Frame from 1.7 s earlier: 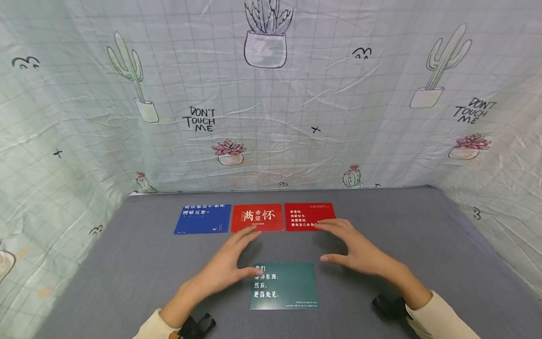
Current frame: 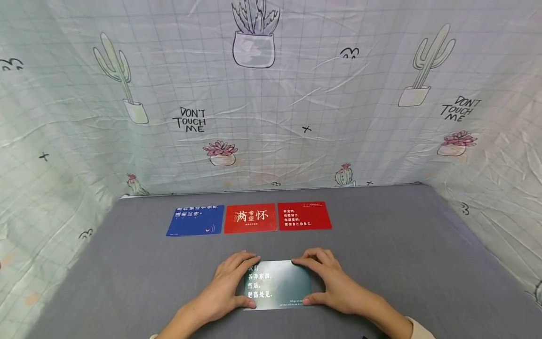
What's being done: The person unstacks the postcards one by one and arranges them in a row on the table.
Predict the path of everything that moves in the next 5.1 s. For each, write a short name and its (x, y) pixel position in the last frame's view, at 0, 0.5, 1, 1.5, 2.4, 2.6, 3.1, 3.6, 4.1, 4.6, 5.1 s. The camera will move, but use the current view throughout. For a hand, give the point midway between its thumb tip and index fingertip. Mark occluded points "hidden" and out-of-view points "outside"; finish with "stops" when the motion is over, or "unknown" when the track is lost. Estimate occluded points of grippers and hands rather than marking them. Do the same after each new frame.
dark green postcard with white text: (278, 284) (278, 283) (278, 283) (281, 277) (312, 245) (320, 234) (339, 221) (351, 214) (358, 212) stops
left hand: (257, 283) (258, 282) (260, 288) (263, 283) (289, 252) (297, 241) (315, 225) (327, 218) (334, 216) stops
right hand: (295, 283) (294, 283) (295, 282) (297, 283) (329, 250) (338, 241) (355, 227) (366, 219) (372, 215) stops

